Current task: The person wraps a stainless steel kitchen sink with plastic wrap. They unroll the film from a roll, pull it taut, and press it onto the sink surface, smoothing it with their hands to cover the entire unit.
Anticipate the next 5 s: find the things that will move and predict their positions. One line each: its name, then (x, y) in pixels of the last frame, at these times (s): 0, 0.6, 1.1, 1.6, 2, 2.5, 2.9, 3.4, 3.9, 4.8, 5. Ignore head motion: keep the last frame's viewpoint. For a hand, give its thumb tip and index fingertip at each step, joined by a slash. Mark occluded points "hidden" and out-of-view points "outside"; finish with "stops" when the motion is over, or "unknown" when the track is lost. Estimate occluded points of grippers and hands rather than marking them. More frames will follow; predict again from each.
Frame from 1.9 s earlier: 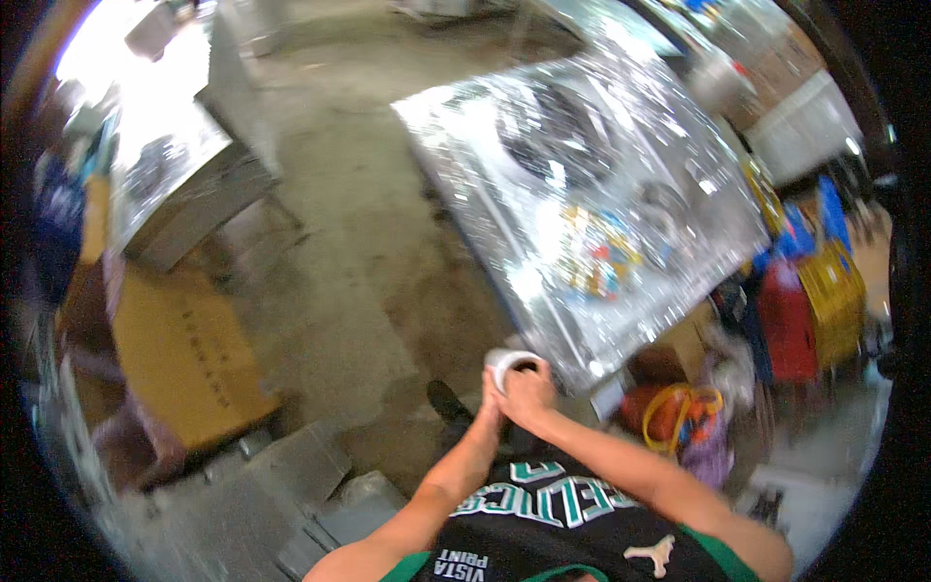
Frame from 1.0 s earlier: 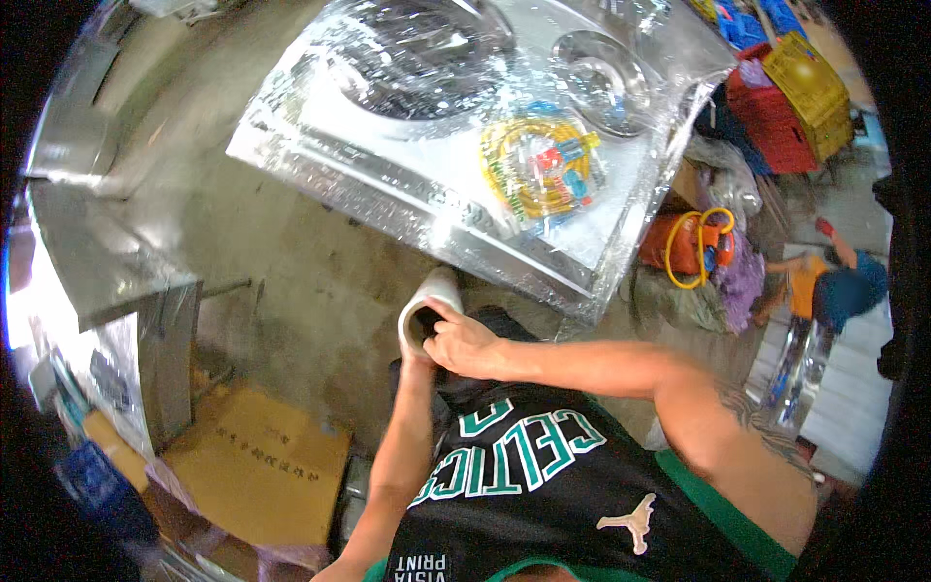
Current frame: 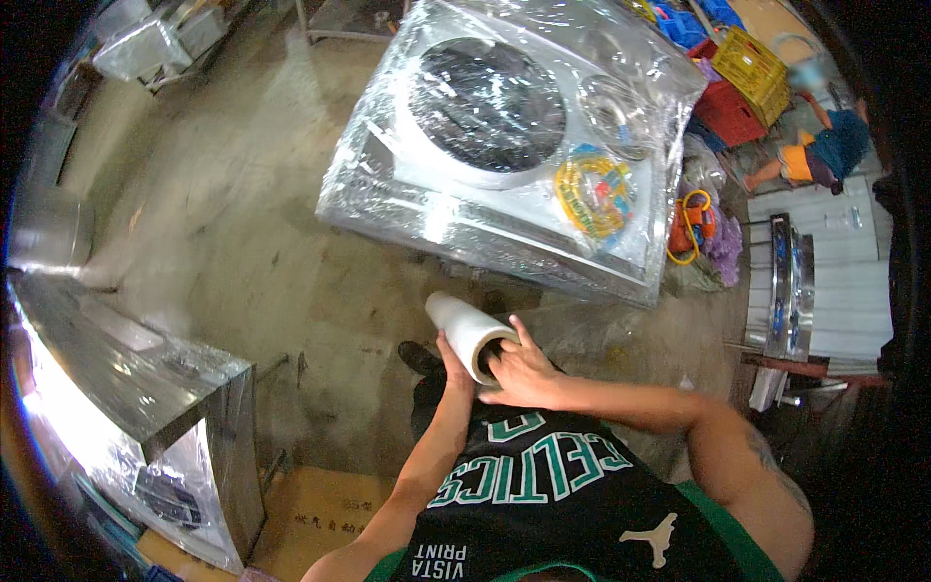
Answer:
roll of clear plastic wrap: (467, 332) (409, 322) (362, 298) (322, 276) (301, 251) (306, 189) (320, 159) (342, 126) (349, 98) (358, 121) (360, 110)
left hand: (443, 330)/(468, 319) (382, 322)/(413, 309) (338, 309)/(370, 306) (309, 272)/(341, 277) (293, 247)/(320, 255) (293, 185)/(318, 201) (313, 156)/(334, 178) (335, 123)/(349, 143) outside/(405, 6) (381, 13)/(391, 14) (347, 42)/(364, 48)
right hand: (490, 378)/(499, 364) (422, 363)/(431, 361) (366, 335)/(369, 334) (312, 310)/(313, 306) (282, 277)/(292, 276) (281, 214)/(290, 211) (288, 180)/(294, 183) (300, 121)/(307, 127) (325, 105)/(321, 106) (334, 123)/(334, 122) (334, 111)/(335, 111)

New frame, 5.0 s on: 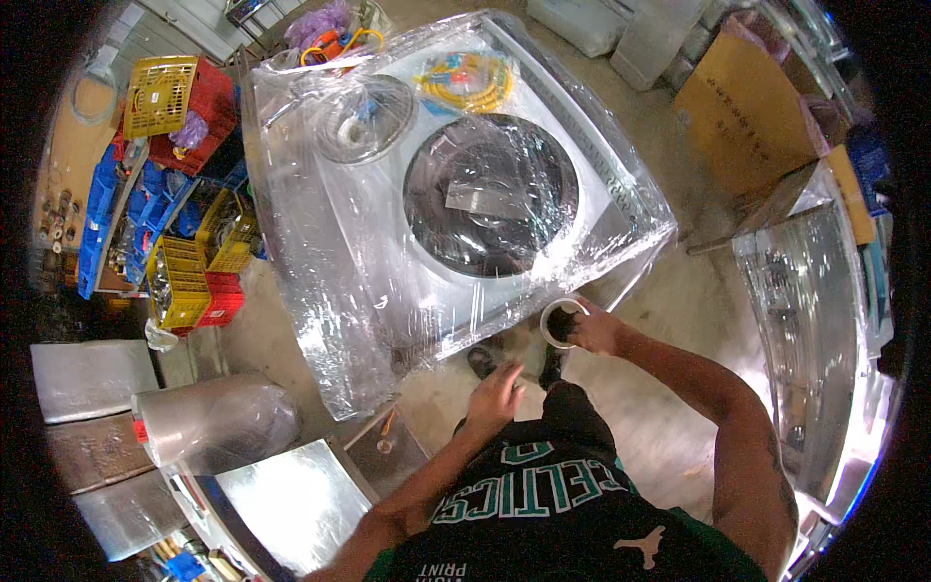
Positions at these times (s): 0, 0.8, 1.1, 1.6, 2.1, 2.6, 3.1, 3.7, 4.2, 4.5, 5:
roll of clear plastic wrap: (561, 322) (578, 337) (537, 361) (548, 405) (488, 468) (502, 493) (406, 481) (362, 379) (323, 310) (284, 306) (254, 272)
left hand: (521, 390)/(518, 365) (577, 370)/(545, 385) (583, 368)/(551, 388) (515, 405)/(491, 400) (453, 499)/(433, 481) (479, 557)/(470, 534) (363, 508)/(373, 492) (311, 422)/(316, 403) (276, 325)/(286, 307) (238, 304)/(242, 281) (205, 246)/(216, 230)
right hand: (582, 340)/(579, 341) (619, 316)/(626, 318) (576, 328)/(570, 336) (627, 397)/(620, 406) (564, 460)/(560, 468) (525, 483)/(517, 476) (410, 483)/(439, 485) (420, 376)/(416, 371) (359, 356)/(357, 348) (318, 351)/(316, 343) (276, 322)/(280, 314)

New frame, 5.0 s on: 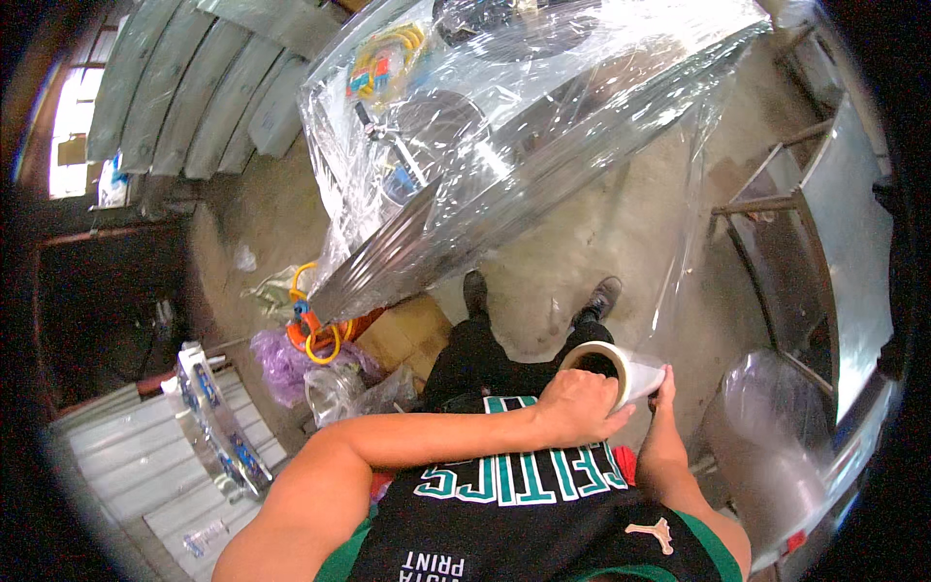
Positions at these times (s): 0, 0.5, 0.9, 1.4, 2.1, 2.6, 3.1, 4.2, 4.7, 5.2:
roll of clear plastic wrap: (626, 374) (520, 391) (453, 383) (404, 320) (350, 240) (324, 219) (307, 207) (546, 13) outside outside
left hand: (631, 409)/(594, 401) (459, 441)/(440, 418) (402, 436)/(391, 406) (359, 374)/(345, 346) (295, 253)/(301, 235) (313, 164)/(313, 162) (312, 109)/(319, 125) outside outside outside
right hand: (670, 362)/(657, 362) (587, 407)/(577, 403) (532, 388)/(524, 383) (475, 324)/(468, 319) (412, 279)/(410, 273) (345, 299)/(345, 297) (272, 279)/(278, 289) outside/(640, 8) outside (387, 298)/(404, 292)

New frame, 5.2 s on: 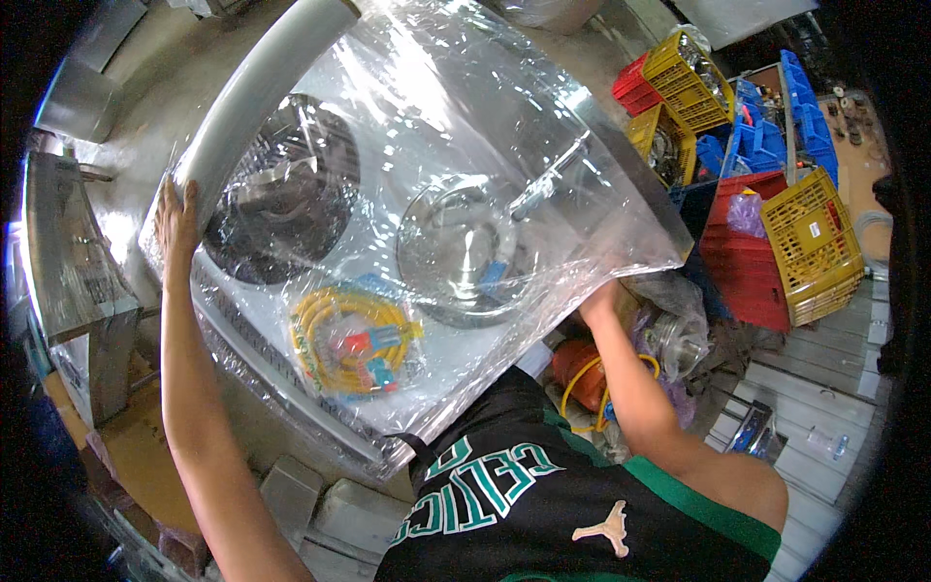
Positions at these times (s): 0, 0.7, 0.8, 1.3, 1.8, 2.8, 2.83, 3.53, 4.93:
roll of clear plastic wrap: (247, 95) (243, 96) (243, 96) (243, 96) (246, 87) (256, 88) (255, 87) (256, 102) (295, 83)
left hand: (191, 185)/(166, 177) (275, 503)/(272, 497) (302, 526)/(302, 526) (218, 475)/(214, 466) (115, 341)/(116, 330) (144, 111)/(154, 106) (152, 101)/(162, 96) (307, 29)/(344, 6) (354, 41)/(364, 42)
right hand: (609, 270)/(594, 263) (462, 372)/(489, 379) (459, 376)/(486, 383) (359, 428)/(381, 428) (190, 125)/(233, 100) (205, 133)/(226, 147) (201, 136)/(222, 152) (191, 205)/(196, 216) (233, 129)/(229, 132)

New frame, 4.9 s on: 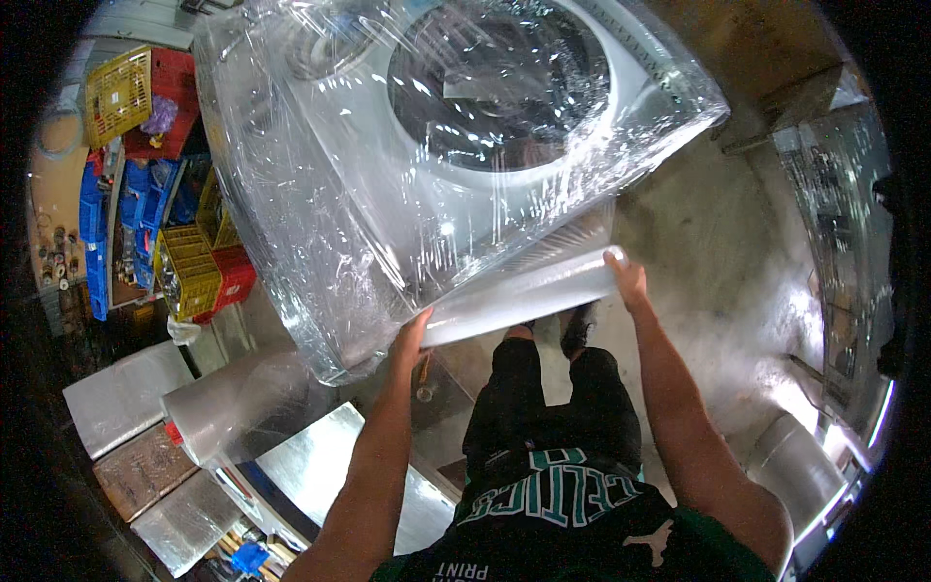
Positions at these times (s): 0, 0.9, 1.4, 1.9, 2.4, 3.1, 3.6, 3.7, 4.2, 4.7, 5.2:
roll of clear plastic wrap: (519, 295) (548, 313) (571, 327) (572, 149) (523, 29) (533, 83) (523, 75) (526, 72) (516, 78) (563, 34) outside
left hand: (430, 313)/(430, 322) (460, 320)/(452, 321) (461, 384)/(435, 380) (394, 187)/(390, 217) (372, 78)/(393, 106) (329, 114)/(336, 117) (451, 297)/(446, 304) (444, 300)/(444, 290) (467, 227)/(441, 259) (538, 35)/(532, 119) outside/(526, 23)
right hand: (607, 259)/(619, 269) (597, 261)/(608, 259) (683, 255)/(684, 276) (691, 103)/(685, 120) (656, 9)/(657, 23) (640, 13)/(641, 22) (627, 12)/(620, 21) (630, 8)/(621, 18) (625, 14)/(618, 21) (655, 41)/(623, 25) outside

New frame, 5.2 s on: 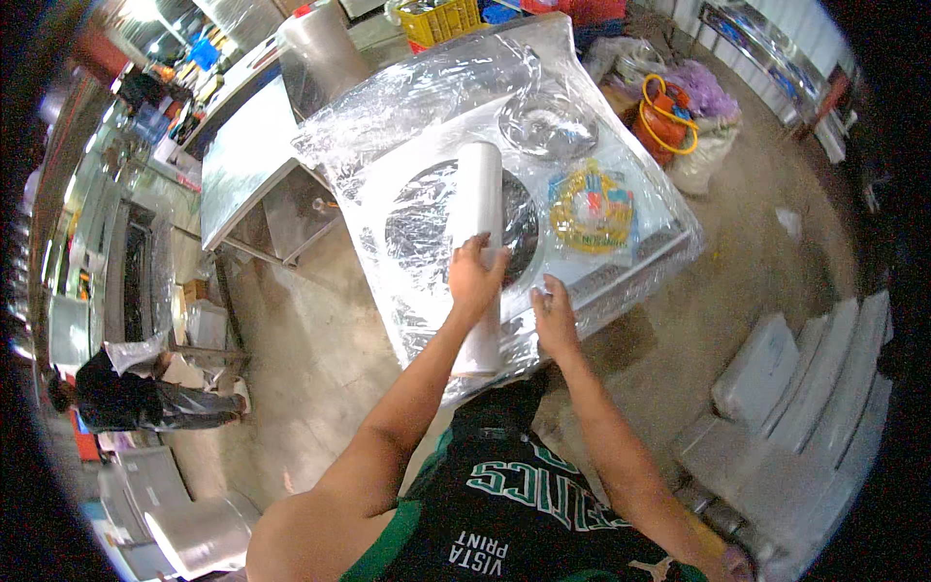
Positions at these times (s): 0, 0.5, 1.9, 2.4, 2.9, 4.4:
roll of clear plastic wrap: (479, 253) (469, 236) (676, 190) (703, 221) (694, 222) (705, 256)
left hand: (505, 254)/(468, 236) (485, 274)/(447, 263) (694, 299)/(690, 295) (729, 303)/(728, 305) (701, 303)/(704, 304) (668, 182)/(652, 167)
right hand: (533, 294)/(547, 279) (567, 203)/(567, 205) (629, 105)/(632, 107) (654, 156)/(658, 154) (662, 160)/(655, 166) (716, 230)/(715, 231)

